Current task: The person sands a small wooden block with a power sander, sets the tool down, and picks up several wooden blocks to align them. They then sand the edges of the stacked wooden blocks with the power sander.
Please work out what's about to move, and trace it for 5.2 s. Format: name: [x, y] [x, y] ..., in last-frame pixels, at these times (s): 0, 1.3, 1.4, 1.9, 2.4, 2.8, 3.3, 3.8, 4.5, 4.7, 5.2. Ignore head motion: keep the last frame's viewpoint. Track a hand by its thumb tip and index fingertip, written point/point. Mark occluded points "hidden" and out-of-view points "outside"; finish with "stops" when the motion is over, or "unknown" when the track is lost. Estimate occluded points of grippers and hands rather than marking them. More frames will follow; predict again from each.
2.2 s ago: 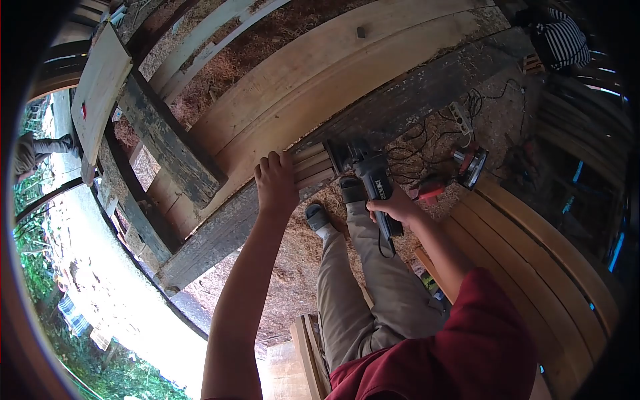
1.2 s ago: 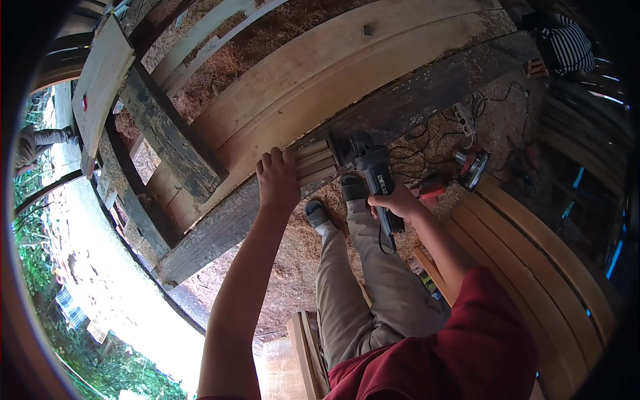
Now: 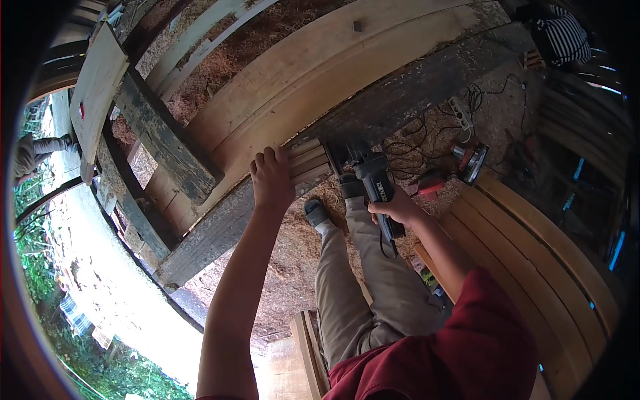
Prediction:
black power sander (angle grinder): [375, 182] [384, 188] [391, 191] [418, 206] [423, 214] [424, 210] [413, 192] [399, 183] stops
stack of small wooden blocks: [299, 164] [297, 164] [299, 162] [332, 170] [323, 169] [319, 161] [326, 158] [317, 159] stops
left hand: [285, 182]/[280, 155] [285, 181]/[281, 155] [288, 182]/[282, 155] [320, 197]/[312, 157] [315, 188]/[307, 149] [302, 176]/[307, 123] [322, 121]/[314, 104] [323, 120]/[317, 115] stops
right hand: [369, 209]/[370, 198] [377, 214]/[381, 199] [382, 215]/[385, 201] [407, 227]/[411, 218] [413, 235]/[416, 226] [414, 232]/[416, 222] [403, 216]/[406, 203] [392, 205]/[394, 192] stops

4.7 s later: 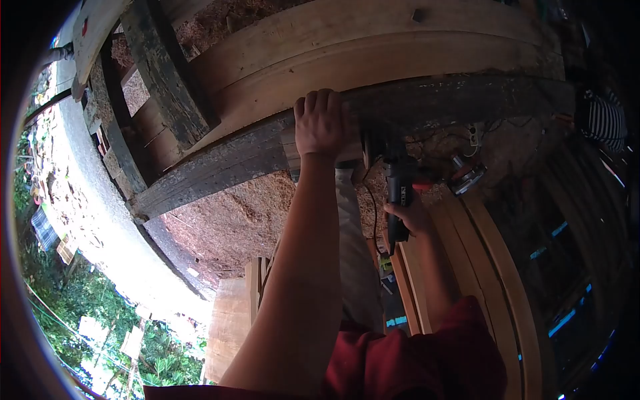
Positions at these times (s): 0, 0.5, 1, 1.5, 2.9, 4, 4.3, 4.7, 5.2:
black power sander (angle grinder): [398, 183] [399, 183] [398, 184] [399, 184] [399, 185] [401, 199] stops
right hand: [386, 207]/[390, 196] [386, 208]/[391, 196] [385, 208]/[391, 195] [386, 206]/[393, 194] [388, 207]/[394, 195] [389, 222]/[395, 207] [392, 220]/[396, 200] stops

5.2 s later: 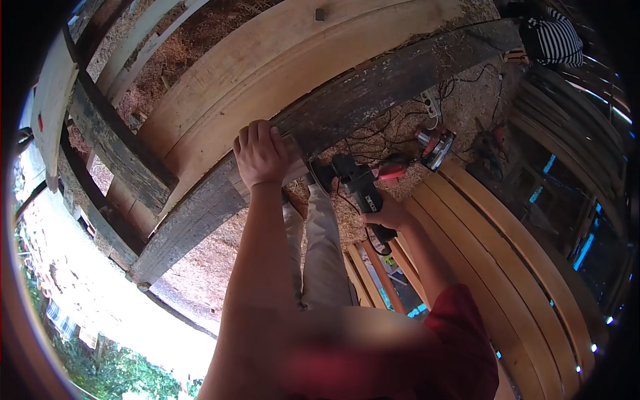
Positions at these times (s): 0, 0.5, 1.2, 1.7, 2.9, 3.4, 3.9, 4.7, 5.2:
black power sander (angle grinder): [364, 192] [364, 191] [360, 188] [353, 177] [348, 162] [347, 160] [351, 168] [365, 189] [359, 189]
left hand: [274, 128]/[271, 127] [274, 128]/[271, 127] [275, 129]/[269, 129] [275, 130]/[270, 129] [273, 129]/[268, 124] [273, 130]/[268, 125] [273, 128]/[269, 126] [276, 129]/[272, 134] [277, 129]/[273, 140]
right hand: [363, 219]/[361, 200] [361, 219]/[362, 200] [356, 216]/[357, 202] [349, 207]/[349, 190] [343, 192]/[344, 179] [342, 188]/[343, 173] [347, 197]/[349, 181] [360, 217]/[362, 202] [355, 218]/[355, 201]

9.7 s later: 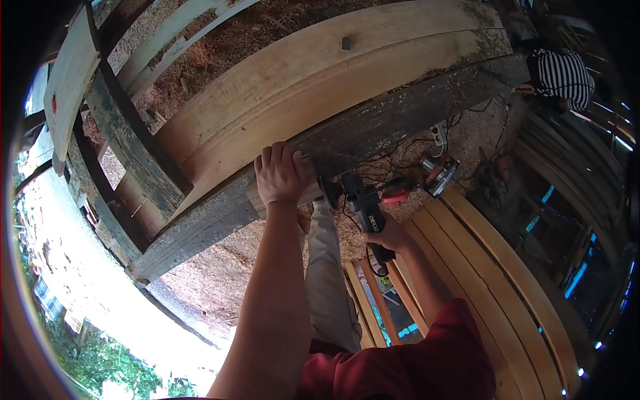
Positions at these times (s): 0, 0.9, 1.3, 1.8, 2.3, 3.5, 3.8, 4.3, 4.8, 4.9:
black power sander (angle grinder): [367, 212] [363, 205] [363, 205] [372, 205] [374, 202] [358, 205] [359, 199] stops
right hand: [361, 237]/[365, 219] [357, 231]/[358, 213] [356, 231]/[358, 213] [361, 229]/[364, 215] [366, 226]/[368, 210] [357, 228]/[355, 209] [356, 225]/[357, 210] [354, 224]/[356, 208] stops

